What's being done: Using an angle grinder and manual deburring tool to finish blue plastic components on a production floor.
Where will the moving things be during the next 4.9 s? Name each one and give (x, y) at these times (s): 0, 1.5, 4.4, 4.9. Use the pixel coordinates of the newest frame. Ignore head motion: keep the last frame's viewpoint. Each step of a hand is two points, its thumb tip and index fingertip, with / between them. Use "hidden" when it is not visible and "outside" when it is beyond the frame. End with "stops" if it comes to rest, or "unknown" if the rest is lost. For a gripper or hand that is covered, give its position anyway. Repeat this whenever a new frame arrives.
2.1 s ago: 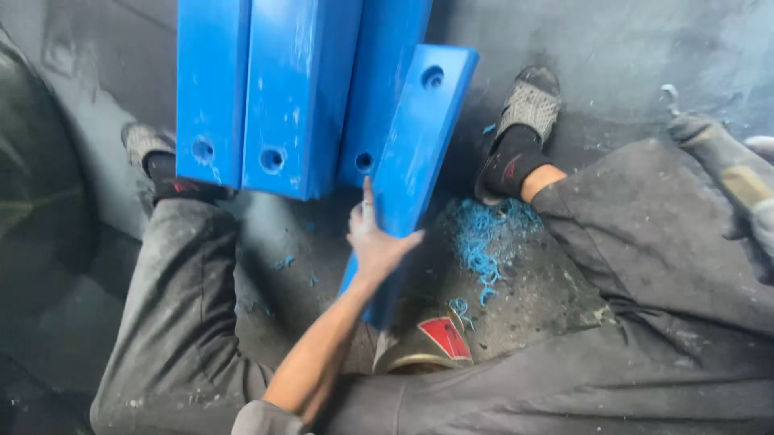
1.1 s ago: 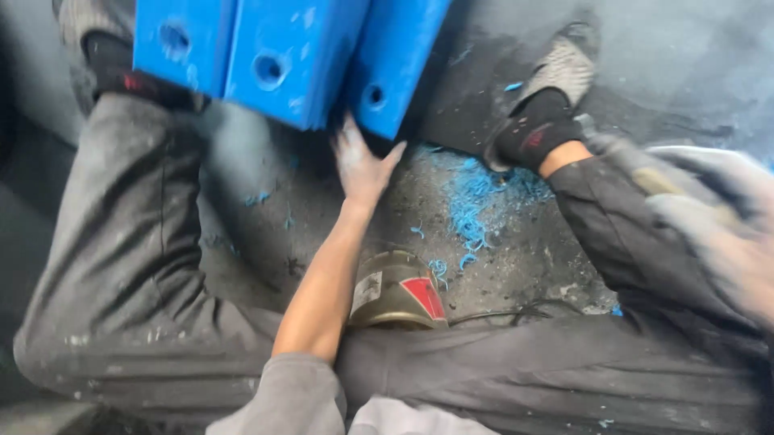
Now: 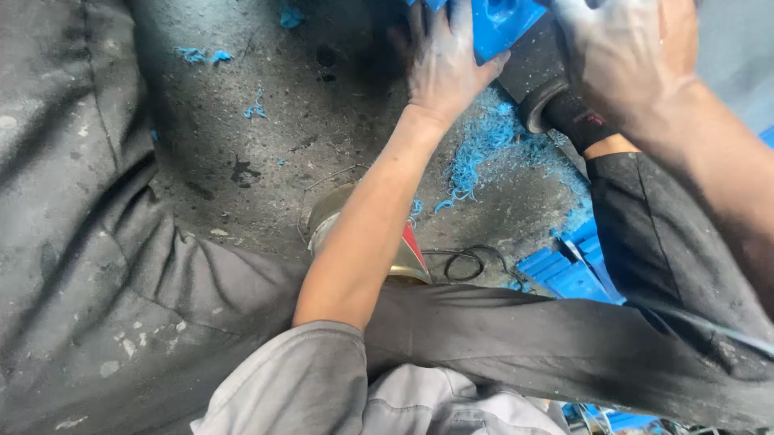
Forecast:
manual deburring tool: hidden (714, 198) outside hidden
blue plastic bar with two holes: (505, 18) outside (387, 57) (379, 61)
left hand: (501, 57)/outside (475, 23)/(468, 9) (507, 12)/outside (503, 12)/outside
right hand: (570, 15)/(564, 4) (702, 209)/(713, 169) outside unknown

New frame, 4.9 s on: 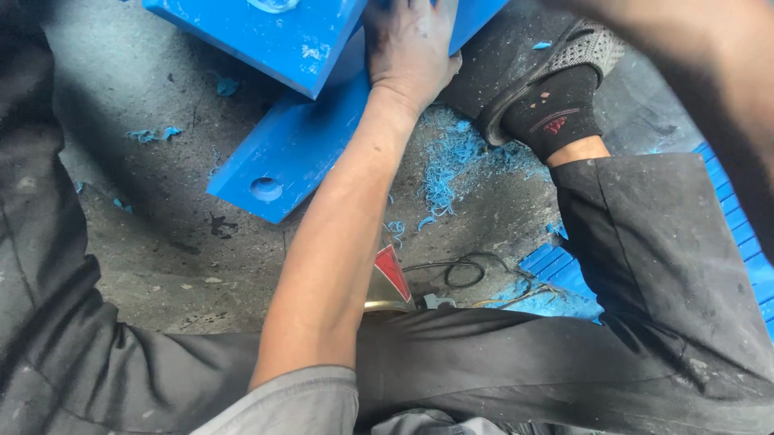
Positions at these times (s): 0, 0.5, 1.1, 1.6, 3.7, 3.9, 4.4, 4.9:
manual deburring tool: hidden hidden outside outside hidden (420, 61) (421, 56) (421, 52)
blue plastic bar with two holes: (353, 99) (372, 97) (614, 109) outside hidden hidden hidden hidden
blue plastic bar with two holes: hidden hidden outside outside (409, 33) (406, 34) (387, 44) (398, 39)
left hand: (453, 52)/outside (453, 57)/outside (388, 141)/(378, 48) (444, 165)/(397, 65) (412, 82)/(353, 20) (411, 79)/(357, 17) (407, 79)/(359, 24) (407, 82)/(350, 21)

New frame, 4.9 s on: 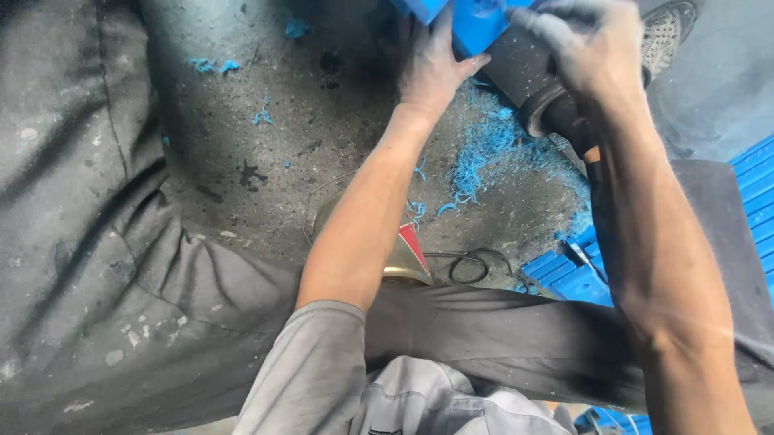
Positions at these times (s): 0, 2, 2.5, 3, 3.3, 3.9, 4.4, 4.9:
manual deburring tool: (538, 24) hidden hidden hidden outside outside outside outside
blue plastic bar with two holes: (486, 18) (449, 30) (431, 44) (437, 43) (459, 9) (367, 22) (479, 73) hidden
left hand: (485, 61)/outside (520, 32)/outside (511, 30)/outside (512, 37)/outside (490, 50)/outside (387, 73)/(331, 27) (484, 75)/(469, 63) outside

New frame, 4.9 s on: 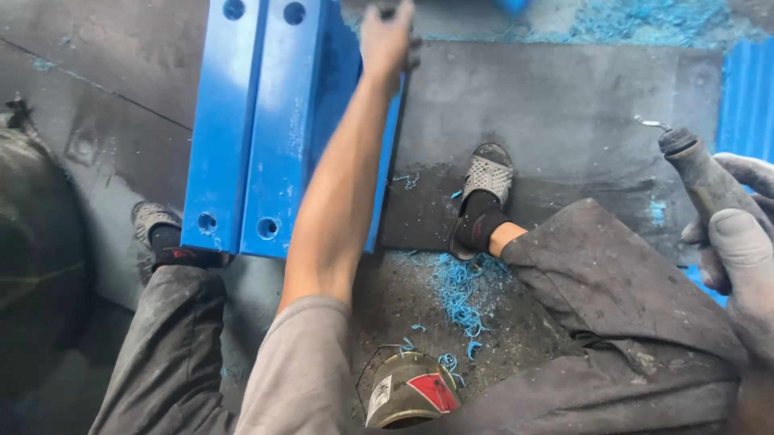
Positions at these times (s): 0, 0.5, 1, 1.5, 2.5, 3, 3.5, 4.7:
manual deburring tool: (708, 184) (579, 200) (360, 215) (351, 216) (366, 241) (360, 216) (424, 216) (379, 196)
blue plastic bar with two holes: (385, 151) (341, 154) (287, 233) (279, 236) (307, 250) (302, 259) (289, 259) (289, 279)
left hand: (408, 11)/(392, 9) (376, 237)/(350, 216) (363, 231)/(329, 224) (374, 232)/(327, 220) (376, 225)/(352, 219) (375, 229)/(349, 220) (372, 227)/(338, 216) (391, 244)/(338, 218)
right hand: (721, 207)/(727, 165) (574, 212)/(567, 183) (369, 222)/(363, 207) (355, 222)/(350, 210) (363, 246)/(362, 234) (354, 214)/(354, 207) (418, 220)/(427, 211) (387, 196)/(381, 193)

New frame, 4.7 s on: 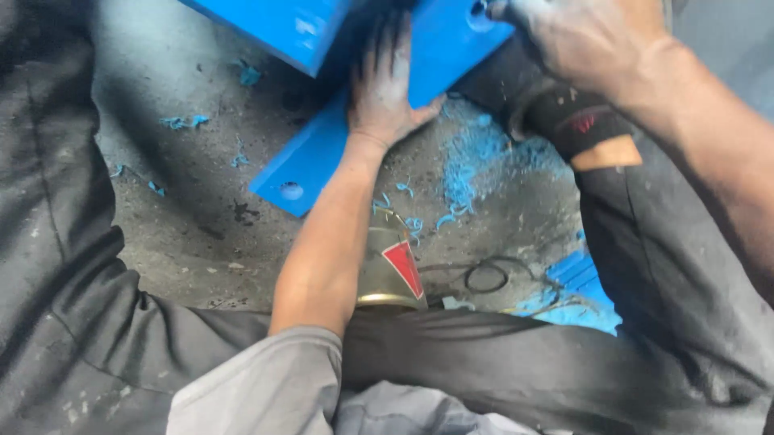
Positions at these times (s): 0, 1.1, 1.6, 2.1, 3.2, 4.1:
manual deburring tool: (514, 12) hidden (719, 160) outside outside outside
blue plastic bar with two holes: (387, 103) (350, 98) (386, 84) (540, 126) hidden hidden
blue plastic bar with two holes: (284, 22) (284, 22) (284, 22) (284, 22) outside outside
left hand: (438, 90)/(400, 9) (431, 95)/(393, 16) (397, 119)/(356, 46) (399, 109)/(384, 83) outside outside

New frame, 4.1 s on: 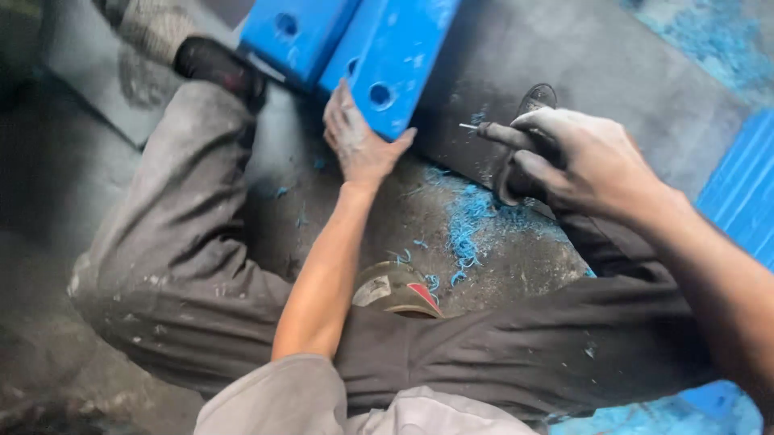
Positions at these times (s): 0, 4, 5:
manual deburring tool: (518, 138) hidden (608, 152)
blue plastic bar with two holes: (409, 42) (385, 98) (374, 52)
left hand: (410, 129)/(341, 77) (403, 112)/(344, 86) (406, 64)/(360, 5)

